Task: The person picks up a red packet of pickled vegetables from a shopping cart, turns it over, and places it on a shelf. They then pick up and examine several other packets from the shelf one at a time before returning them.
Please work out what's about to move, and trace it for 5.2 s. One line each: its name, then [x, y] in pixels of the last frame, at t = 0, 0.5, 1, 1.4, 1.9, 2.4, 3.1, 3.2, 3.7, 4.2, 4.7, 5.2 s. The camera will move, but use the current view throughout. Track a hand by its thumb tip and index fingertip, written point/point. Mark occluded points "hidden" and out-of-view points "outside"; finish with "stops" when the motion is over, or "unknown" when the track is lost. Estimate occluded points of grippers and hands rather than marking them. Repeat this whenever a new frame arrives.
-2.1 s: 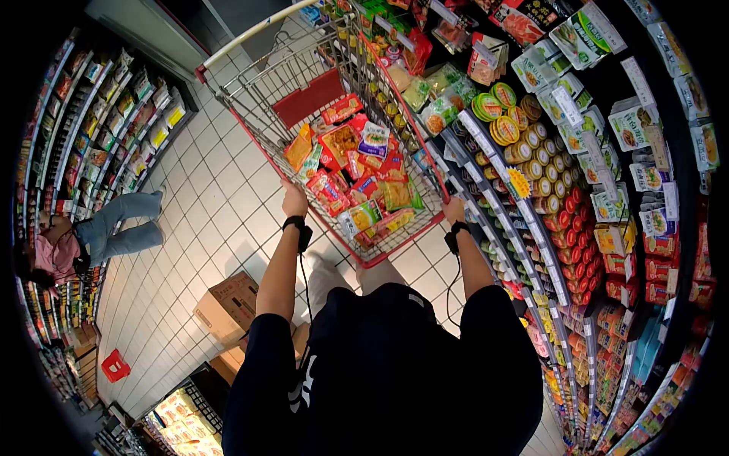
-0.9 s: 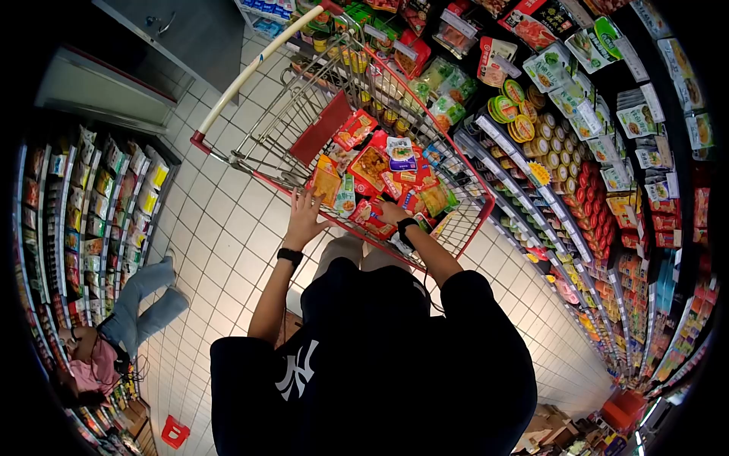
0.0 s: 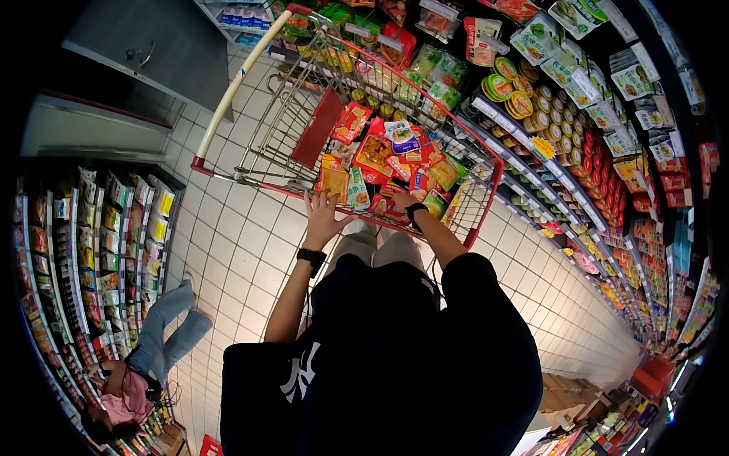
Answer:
red pickle packet with blue label: [388, 203] [395, 171] [403, 169] [417, 140] [414, 243] [412, 274] [537, 236] [554, 237] [591, 255] [613, 272] [607, 283] [624, 271]
left hand: [356, 213]/[337, 191] [361, 200]/[348, 176] [413, 222]/[409, 201] [406, 293]/[401, 265] [411, 367]/[417, 353] [402, 404]/[406, 395] [535, 391]/[545, 373] [561, 380]/[569, 362] [620, 339]/[620, 330] [640, 333]/[644, 324] [641, 332]/[648, 322] [659, 306]/[664, 295]
right hand: [394, 205]/[395, 199] [415, 184]/[413, 171] [450, 217]/[456, 184] [451, 284]/[455, 253] [449, 369]/[450, 354] [436, 414]/[438, 399] [558, 398]/[564, 376] [573, 387]/[580, 365] [619, 359]/[621, 342] [638, 348]/[639, 336] [636, 340]/[639, 329] [656, 313]/[658, 305]

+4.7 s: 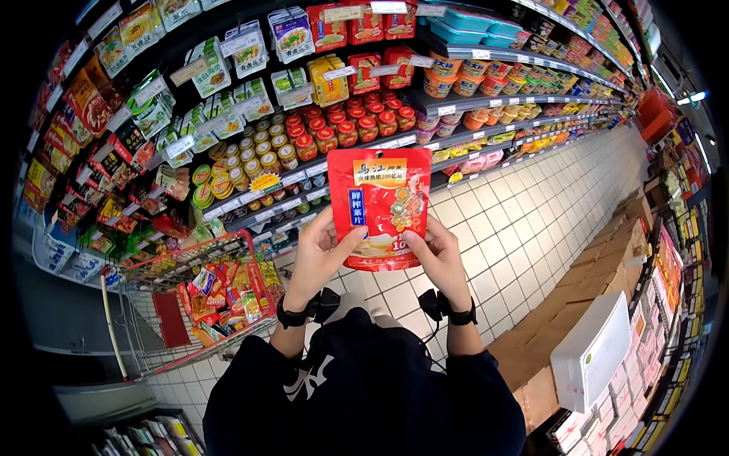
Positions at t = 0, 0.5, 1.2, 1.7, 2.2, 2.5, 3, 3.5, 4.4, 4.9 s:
red pickle packet with blue label: [380, 209] [414, 124] [385, 70] [403, 69] [425, 66] [429, 69] [430, 61] [431, 56] [442, 46] [445, 42]
left hand: [362, 229]/[360, 200] [400, 134]/[392, 113] [377, 74]/[371, 67] [399, 71]/[394, 67] [423, 68]/[416, 65] [430, 70]/[419, 67] [436, 69]/[417, 59] [436, 62]/[414, 54] [433, 41]/[427, 41] [440, 26]/[437, 26]
right hand: [406, 233]/[401, 213] [433, 139]/[428, 128] [397, 74]/[394, 72] [415, 69]/[411, 68] [435, 65]/[430, 65] [438, 68]/[434, 67] [440, 61]/[434, 59] [442, 55]/[437, 55] [454, 56]/[448, 55] [456, 52]/[450, 50]

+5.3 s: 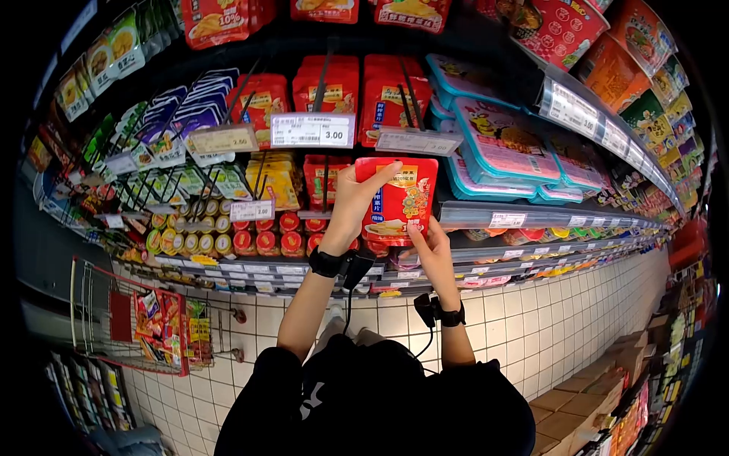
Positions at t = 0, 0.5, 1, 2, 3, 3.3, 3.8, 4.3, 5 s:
red pickle packet with blue label: [396, 201] [403, 174] [406, 166] [394, 123] stops
left hand: [397, 165]/[398, 165] [398, 136]/[399, 119] [404, 130]/[401, 117] [396, 86]/[397, 81] [359, 124]/[357, 114] [356, 131]/[353, 120] [314, 200]/[324, 188] [236, 355]/[240, 344] [204, 439]/[205, 431]
right hand: [411, 224]/[408, 214] [414, 192]/[413, 180] [416, 183]/[414, 176] [402, 145]/[413, 137] [393, 145]/[406, 134] [395, 155]/[415, 137] [383, 214]/[384, 196] [374, 309]/[370, 295] [310, 393]/[306, 383]

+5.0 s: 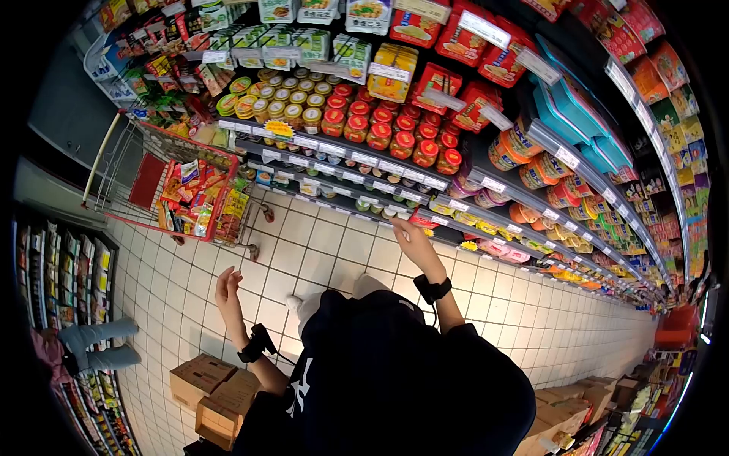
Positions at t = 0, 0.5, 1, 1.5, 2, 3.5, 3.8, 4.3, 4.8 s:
red pickle packet with black label: hidden hidden [209, 179] [209, 179] [209, 179] [190, 167] [175, 164] [119, 154] [94, 172]
left hand: [230, 273]/[233, 266] [161, 313]/[163, 306] [149, 306]/[153, 301] [117, 259]/[120, 255] [110, 230]/[114, 228] [101, 187]/[105, 186] [102, 182]/[105, 180] [96, 163]/[97, 155] [88, 177]/[89, 175]
right hand: [396, 226]/[393, 217] [256, 260]/[254, 251] [205, 246]/[206, 241] [172, 192]/[174, 188] [167, 187]/[168, 185] [181, 168]/[183, 171] [168, 162]/[170, 159] [113, 146]/[116, 143] [85, 160]/[88, 153]

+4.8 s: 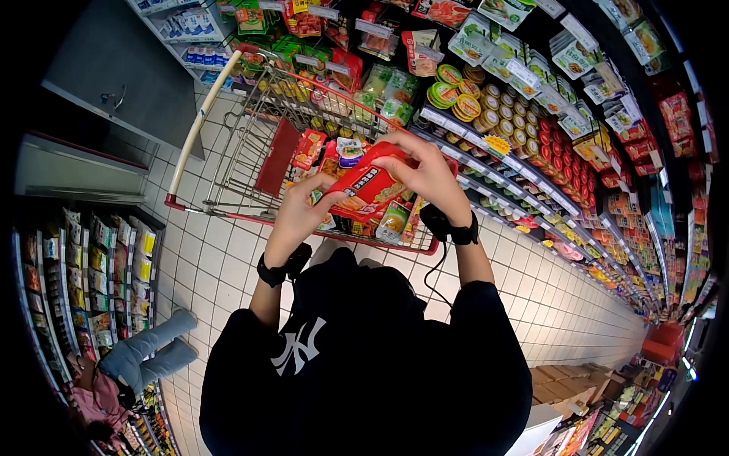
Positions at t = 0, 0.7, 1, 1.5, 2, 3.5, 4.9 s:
red pickle packet with black label: [368, 185] [421, 281] [435, 325] [434, 371] [432, 366] [579, 358] [616, 330]
left hand: [343, 195]/[338, 188] [387, 337]/[379, 331] [402, 386]/[396, 379] [416, 418]/[402, 405] [422, 418]/[411, 406] [566, 392]/[595, 361] [611, 348]/[626, 326]
right hand: [379, 163]/[378, 144] [432, 326]/[434, 298] [444, 368]/[449, 342] [445, 411]/[455, 388] [437, 410]/[442, 393] [573, 390]/[577, 379] [626, 347]/[627, 340]

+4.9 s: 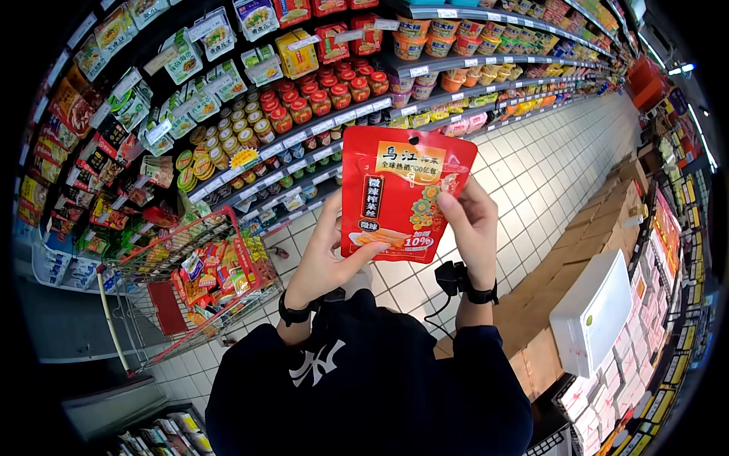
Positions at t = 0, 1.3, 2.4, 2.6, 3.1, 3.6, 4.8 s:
red pickle packet with black label: [401, 195] [340, 31] outside outside outside outside outside
left hand: [381, 246]/[358, 183] [343, 53]/[315, 31] [375, 10]/[355, 1] [365, 0]/outside outside outside outside
right hand: [434, 198]/[429, 184] [362, 39]/[360, 33] outside outside outside outside outside

